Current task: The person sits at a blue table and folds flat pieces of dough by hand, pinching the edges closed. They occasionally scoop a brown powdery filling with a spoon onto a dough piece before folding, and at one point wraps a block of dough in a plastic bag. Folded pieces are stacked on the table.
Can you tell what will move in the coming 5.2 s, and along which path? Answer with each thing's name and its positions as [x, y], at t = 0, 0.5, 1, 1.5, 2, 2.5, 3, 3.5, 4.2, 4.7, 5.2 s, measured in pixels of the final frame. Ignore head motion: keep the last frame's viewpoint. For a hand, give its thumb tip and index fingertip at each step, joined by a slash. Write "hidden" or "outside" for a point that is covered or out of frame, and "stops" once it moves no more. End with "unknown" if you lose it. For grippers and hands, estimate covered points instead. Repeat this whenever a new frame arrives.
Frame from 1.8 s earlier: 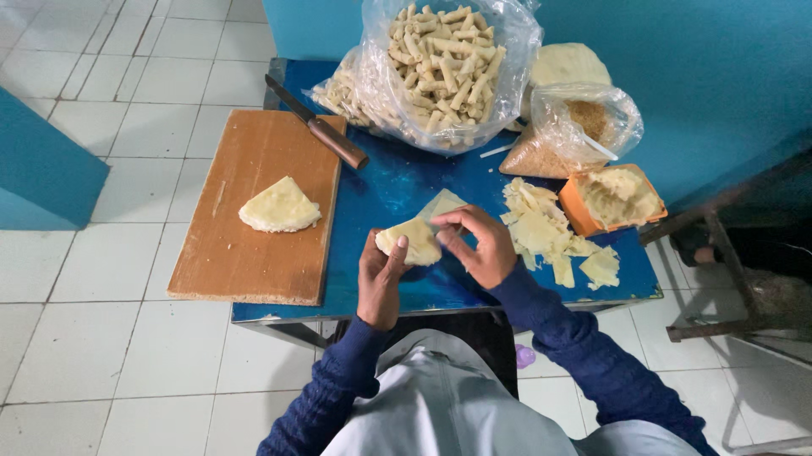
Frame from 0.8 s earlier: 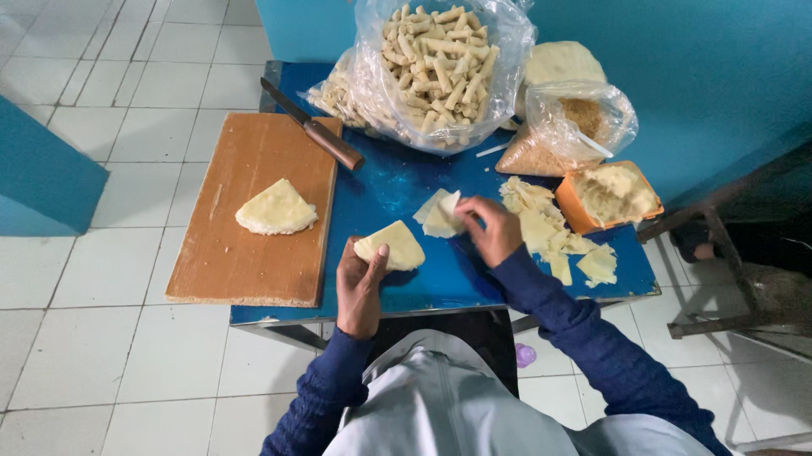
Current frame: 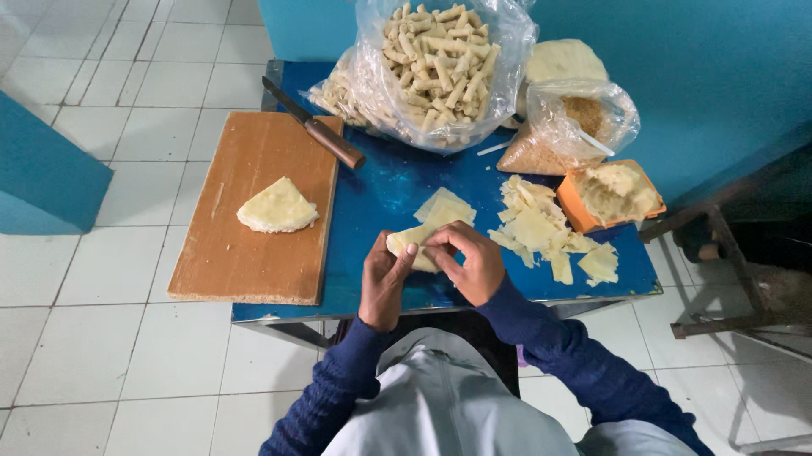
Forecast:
stack of triangular dough wrappers: [414, 247] [416, 252] [410, 254] [390, 253] [390, 250] [410, 247] [403, 253] [377, 252] [376, 253] [389, 248] [415, 244]
thin dough wrapper sheet: hidden [425, 245] [438, 244] [476, 215] [443, 230] [444, 230] [445, 231] [445, 231] hidden hidden hidden
thin dough wrapper sheet: hidden hidden hidden hidden hidden [425, 244] [443, 234] [492, 221] [447, 230] [456, 239] [456, 239]
left hand: [413, 245]/[411, 243] [424, 254]/[416, 240] [409, 252]/[404, 241] [383, 252]/[378, 240] [386, 251]/[381, 237] [419, 259]/[408, 242] [397, 257]/[392, 241] [372, 259]/[363, 249] [370, 259]/[362, 248] [382, 256]/[379, 241] [403, 253]/[408, 244]
right hand: [427, 251]/[430, 244] [438, 251]/[436, 253] [463, 237]/[455, 237] [488, 206]/[482, 205] [468, 255]/[455, 241] [417, 264]/[428, 245] [471, 231]/[471, 231] [517, 224]/[509, 217] [467, 234]/[465, 229] [465, 258]/[457, 248] [437, 260]/[434, 243]

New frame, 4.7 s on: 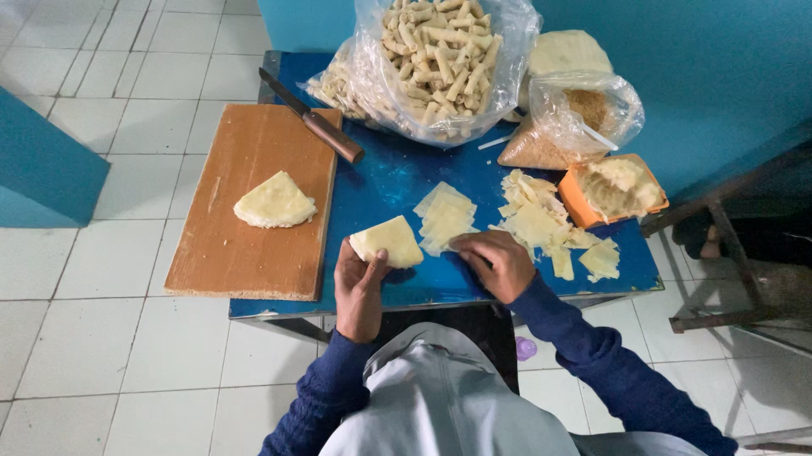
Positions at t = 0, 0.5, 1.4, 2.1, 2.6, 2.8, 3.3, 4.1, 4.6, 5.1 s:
stack of triangular dough wrappers: [388, 243] [415, 239] [421, 245] [438, 247] [433, 252] stops
thin dough wrapper sheet: hidden [426, 237] [537, 224] [540, 223] stops
left hand: [382, 251]/[378, 235] [403, 249]/[407, 239] [406, 248]/[413, 242] [422, 248]/[424, 256] [435, 253]/[428, 254] [434, 254]/[429, 247] [435, 255]/[431, 246] [430, 253]/[430, 250] [437, 260]/[433, 250] [435, 259]/[429, 248]
right hand: [465, 253]/[457, 243] [436, 255]/[434, 238] [554, 220]/[547, 209] [504, 232]/[501, 217] [450, 251]/[449, 249] [448, 248]/[441, 247] [446, 252]/[448, 249] [445, 255]/[446, 256] [449, 258]/[446, 260] [442, 265]/[446, 262]

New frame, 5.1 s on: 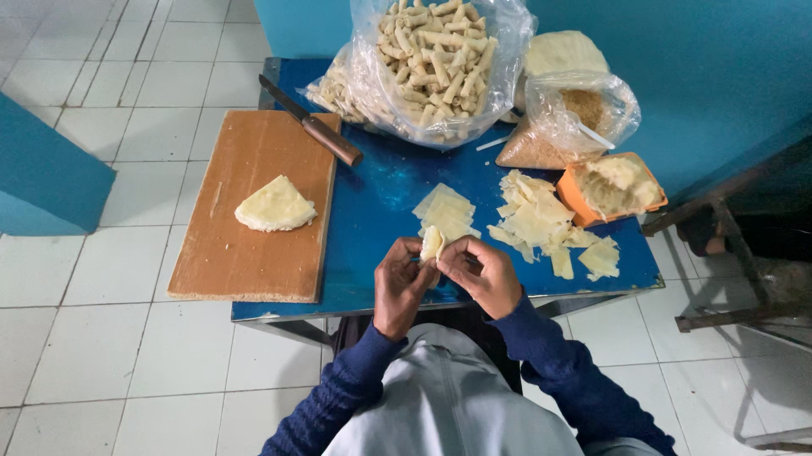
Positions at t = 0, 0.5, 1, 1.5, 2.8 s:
stack of triangular dough wrappers: [431, 250] [429, 253] [415, 259] [381, 253] [384, 249]
thin dough wrapper sheet: hidden [439, 247] [459, 248] [449, 240] [451, 247]
left hand: [435, 260]/[430, 250] [431, 258]/[430, 252] [395, 256]/[402, 233] [365, 252]/[371, 234] [372, 240]/[362, 230]
right hand: [443, 266]/[447, 263] [449, 258]/[448, 259] [488, 247]/[478, 243] [459, 261]/[453, 246] [487, 225]/[486, 220]

